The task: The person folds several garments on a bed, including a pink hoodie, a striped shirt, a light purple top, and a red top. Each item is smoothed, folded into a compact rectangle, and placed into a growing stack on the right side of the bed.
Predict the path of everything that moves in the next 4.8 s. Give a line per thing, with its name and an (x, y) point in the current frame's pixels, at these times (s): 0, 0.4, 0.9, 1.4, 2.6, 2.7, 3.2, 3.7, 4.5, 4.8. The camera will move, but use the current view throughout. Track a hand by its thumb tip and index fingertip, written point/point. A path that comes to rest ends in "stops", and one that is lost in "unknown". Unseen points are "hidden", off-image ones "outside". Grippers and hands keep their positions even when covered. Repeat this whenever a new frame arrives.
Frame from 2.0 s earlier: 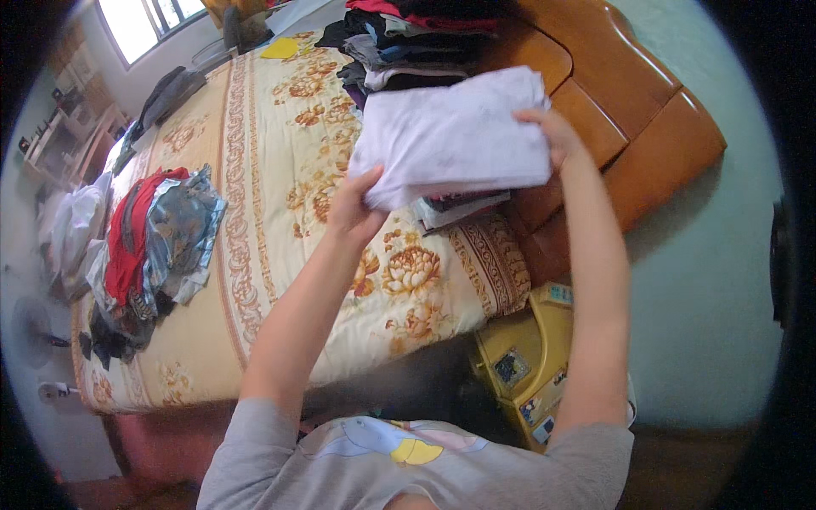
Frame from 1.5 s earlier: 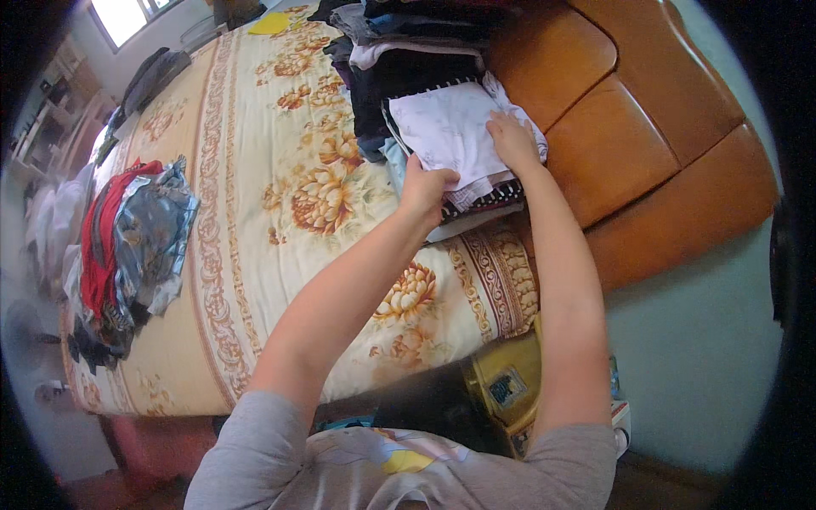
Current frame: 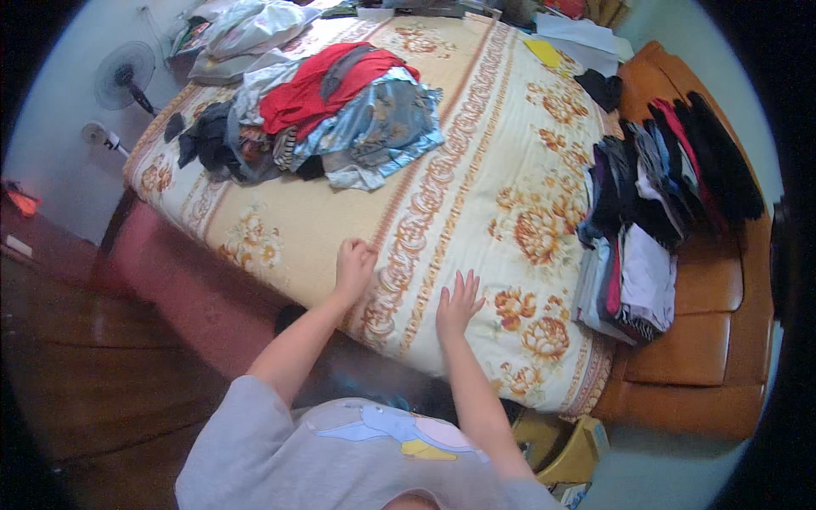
red long-sleeved top: (312, 87) (312, 87) (320, 102) (398, 202) (452, 277) (452, 266) (506, 190) (473, 241) (469, 284) (472, 287)
left hand: (376, 256)/(372, 251) (299, 113)/(288, 111) (349, 148)/(350, 152) (431, 319)/(431, 316) (438, 313)/(448, 302) (445, 303)/(455, 288) (454, 257)/(446, 217) (436, 315)/(446, 305) (423, 348)/(436, 339) (451, 287)/(464, 287)
right hand: (449, 295)/(463, 279) (448, 297)/(455, 280) (448, 294)/(457, 278) (462, 254)/(446, 255) (481, 282)/(468, 279) (501, 251)/(492, 247) (546, 219)/(547, 202) (444, 361)/(442, 344) (458, 364)/(470, 345) (469, 368)/(479, 360)

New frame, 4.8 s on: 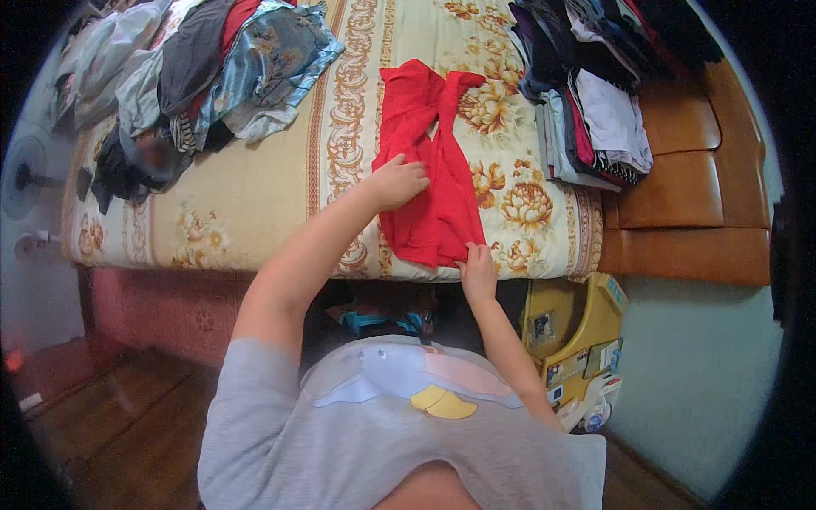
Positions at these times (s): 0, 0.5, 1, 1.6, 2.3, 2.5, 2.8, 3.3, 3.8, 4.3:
red long-sleeved top: (431, 178) (420, 176) (406, 201) (407, 201) (401, 204) (404, 203) (401, 203) (411, 202) (426, 168) outside
left hand: (408, 187)/(422, 182) (309, 208)/(318, 196) (331, 247)/(327, 238) (337, 245)/(336, 242) (353, 253)/(351, 244) (345, 248)/(342, 240) (323, 249)/(318, 243) (220, 229)/(218, 222) (229, 60)/(237, 53) outside
right hand: (461, 261)/(468, 249) (509, 243)/(508, 232) (481, 274)/(483, 270) (478, 269)/(481, 266) (474, 268)/(479, 265) (481, 267)/(486, 263) (506, 244)/(506, 243) (614, 205)/(613, 202) (603, 117)/(604, 118) (641, 44)/(633, 38)

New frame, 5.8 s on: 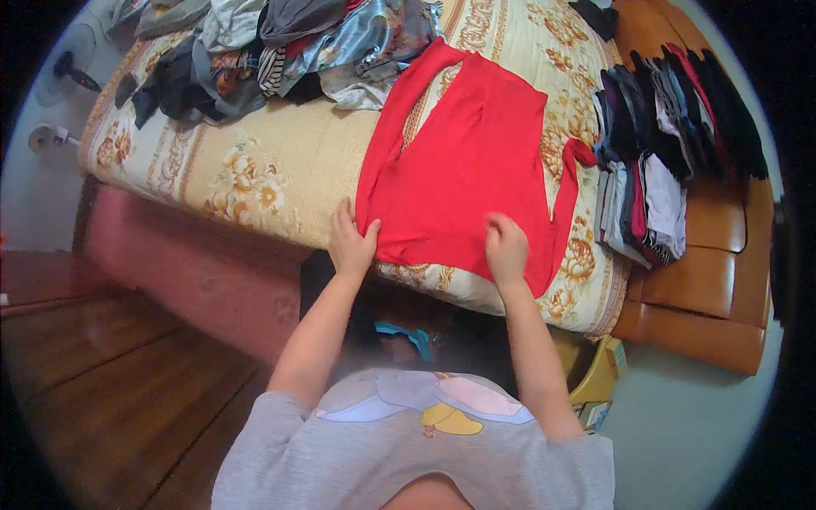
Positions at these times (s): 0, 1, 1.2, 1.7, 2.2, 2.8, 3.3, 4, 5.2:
red long-sleeved top: (465, 172) (455, 177) (471, 177) (475, 185) (476, 180) (472, 182) (465, 171) (484, 181) (503, 205)
left hand: (372, 222)/(348, 201) (375, 241)/(379, 223) (387, 252)/(397, 236) (417, 186)/(419, 176) (402, 171)/(395, 173) (402, 168)/(395, 166) (403, 166)/(396, 161) (441, 225)/(454, 194) (559, 165)/(555, 166)
right hand: (491, 226)/(488, 220) (471, 48)/(463, 48) (535, 66)/(521, 60) (546, 139)/(536, 130) (551, 109)/(544, 103) (549, 108)/(547, 104) (449, 213)/(451, 208) (564, 219)/(573, 220) (531, 279)/(547, 263)

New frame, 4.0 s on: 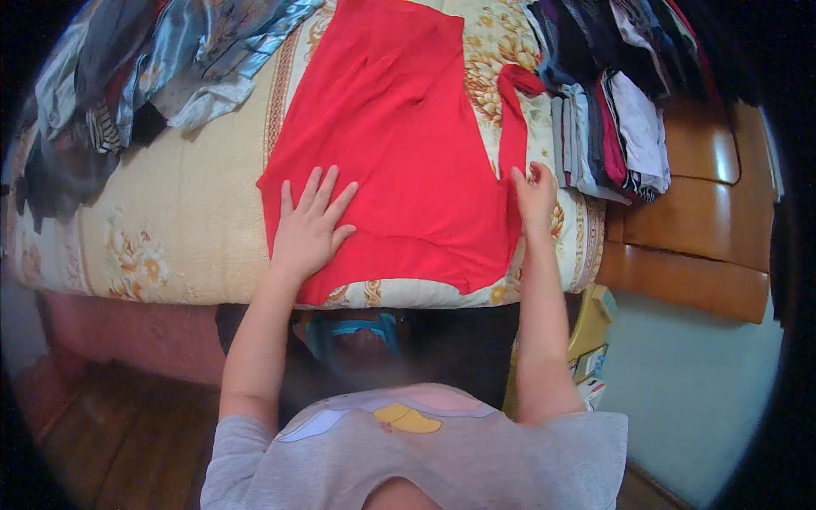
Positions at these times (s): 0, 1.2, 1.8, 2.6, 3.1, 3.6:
red long-sleeved top: (389, 153) (425, 172) (431, 161) (393, 153) (383, 144) (389, 139)
left hand: (348, 227)/(352, 184) (491, 98)/(486, 99) (417, 21)/(417, 9) (337, 81)/(346, 54) (336, 50)/(356, 11) (340, 23)/(348, 1)
right hand: (511, 169)/(524, 165) (484, 251)/(500, 227) (471, 280)/(472, 268) (473, 189)/(483, 194) (475, 188)/(486, 190) (479, 196)/(486, 193)

